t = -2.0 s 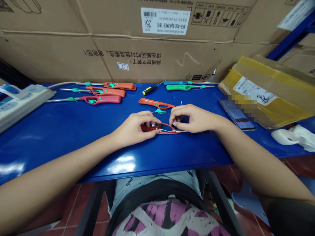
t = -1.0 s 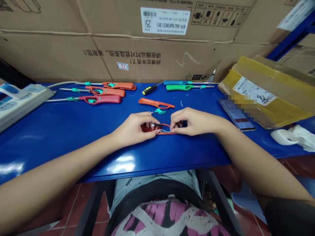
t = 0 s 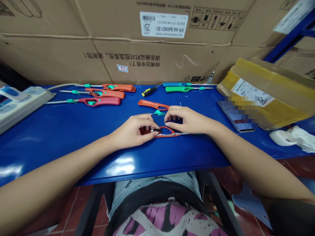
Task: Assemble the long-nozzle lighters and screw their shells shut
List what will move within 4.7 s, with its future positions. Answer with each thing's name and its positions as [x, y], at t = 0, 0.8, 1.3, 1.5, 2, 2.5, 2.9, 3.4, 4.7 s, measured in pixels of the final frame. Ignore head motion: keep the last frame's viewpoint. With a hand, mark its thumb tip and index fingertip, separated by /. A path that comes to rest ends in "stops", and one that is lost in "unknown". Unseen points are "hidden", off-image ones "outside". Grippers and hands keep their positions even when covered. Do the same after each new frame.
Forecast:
open orange long-nozzle lighter body: [165, 133] [165, 134] [164, 135] [164, 135] [165, 136] [164, 135] [164, 135] [164, 136] [161, 139]
teal plastic trigger: [159, 113] [162, 124] [166, 132] [166, 131] [166, 131] [164, 133] [165, 132] [164, 133] [163, 134]
right hand: [168, 125]/[167, 124] [170, 126]/[171, 127] [174, 132]/[174, 134] [175, 132]/[175, 135] [176, 132]/[176, 135] [173, 133]/[173, 136] [175, 133]/[175, 135] [173, 134]/[173, 136] [170, 137]/[171, 139]

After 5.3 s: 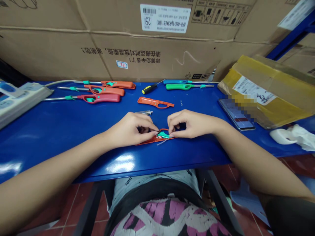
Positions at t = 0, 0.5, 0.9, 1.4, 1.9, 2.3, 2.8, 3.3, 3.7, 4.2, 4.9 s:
open orange long-nozzle lighter body: [162, 136] [162, 136] [161, 133] [161, 130] stops
teal plastic trigger: [164, 135] [163, 134] [163, 131] [163, 129] stops
left hand: [157, 133]/[160, 134] [154, 134]/[159, 131] [156, 129]/[158, 129] [156, 128]/[157, 129] [153, 126]/[157, 126] [155, 126]/[157, 126] [154, 131]/[158, 128] [151, 129]/[157, 127] [153, 129]/[159, 132] [155, 128]/[158, 130] [158, 129]/[156, 128]
right hand: [172, 136]/[172, 138] [172, 135]/[172, 138] [172, 133]/[172, 137] [172, 131]/[170, 134] [173, 129]/[173, 132] [173, 129]/[172, 132] [173, 129]/[172, 131] [170, 130]/[170, 132] [168, 132]/[169, 130] [165, 124]/[166, 123] [162, 131]/[162, 127]

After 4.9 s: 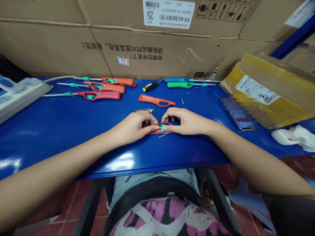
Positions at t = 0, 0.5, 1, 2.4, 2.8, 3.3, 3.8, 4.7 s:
open orange long-nozzle lighter body: [162, 128] [162, 126] [163, 124] [163, 125] [163, 122] stops
left hand: [159, 127]/[157, 127] [160, 129]/[161, 128] [159, 127]/[162, 126] [161, 130]/[161, 127] [162, 126]/[158, 124] [161, 123]/[162, 118] stops
right hand: [163, 130]/[163, 125] [164, 131]/[165, 125] [166, 130]/[168, 124] [171, 130]/[171, 132] [168, 128]/[163, 123] [164, 130]/[162, 122] [164, 126]/[161, 120] [173, 123]/[167, 118]

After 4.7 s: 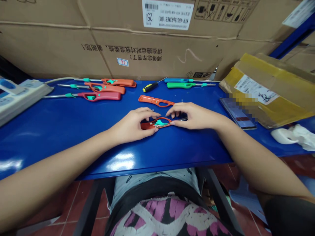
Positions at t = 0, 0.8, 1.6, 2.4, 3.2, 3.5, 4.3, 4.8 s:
teal plastic trigger: [159, 123] [162, 123] [162, 122] [162, 120] [164, 121] [166, 120] [165, 119] [163, 119]
small clear gas tank: [148, 110] [148, 110] hidden hidden [146, 113] [147, 116] [148, 113] [151, 118]
left hand: [157, 129]/[162, 117] [160, 129]/[162, 122] [160, 127]/[159, 120] [160, 126]/[161, 118] [145, 113]/[145, 112] [148, 116]/[148, 115] [154, 113]/[152, 114] [158, 121]/[156, 120]
right hand: [173, 123]/[166, 118] [164, 124]/[161, 119] [163, 121]/[162, 119] [164, 121]/[161, 116] [163, 124]/[161, 123] [164, 125]/[163, 125] [166, 119]/[168, 119] [167, 123]/[166, 123]

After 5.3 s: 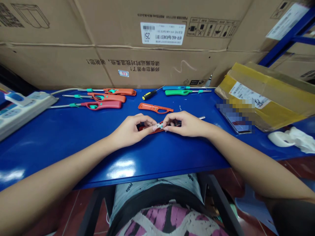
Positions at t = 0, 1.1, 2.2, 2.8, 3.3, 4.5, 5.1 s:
left hand: [158, 128]/[158, 127] [158, 130]/[157, 128] [158, 130]/[157, 128] [158, 131]/[158, 129] [158, 131]/[158, 129] [159, 130]/[159, 129] [154, 139]/[155, 126]
right hand: [166, 130]/[164, 129] [165, 128]/[163, 129] [165, 128]/[163, 130] [164, 128]/[163, 130] [164, 129]/[164, 131] [161, 124]/[163, 130] [160, 125]/[162, 128]

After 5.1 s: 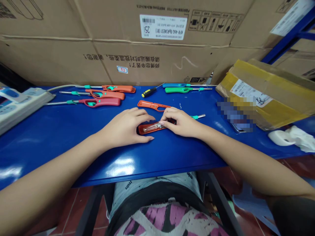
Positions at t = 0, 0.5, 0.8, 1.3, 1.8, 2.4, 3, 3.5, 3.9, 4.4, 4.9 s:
teal plastic trigger: hidden hidden hidden hidden hidden [168, 121] [166, 124] [164, 124] stops
left hand: [153, 137]/[155, 124] [154, 133]/[155, 126] [153, 126]/[153, 126] [153, 128]/[153, 124] [154, 128]/[154, 124] [157, 130]/[163, 127] [151, 131]/[156, 132] [152, 134]/[164, 129] [150, 131]/[163, 130] stops
right hand: [160, 123]/[162, 126] [161, 122]/[163, 127] [162, 123]/[164, 127] [163, 124]/[166, 127] [165, 122]/[166, 122] [164, 124]/[163, 120] [167, 119]/[165, 117] [168, 127]/[167, 123] [171, 127]/[169, 126] [171, 127]/[169, 126] [172, 118]/[169, 118]

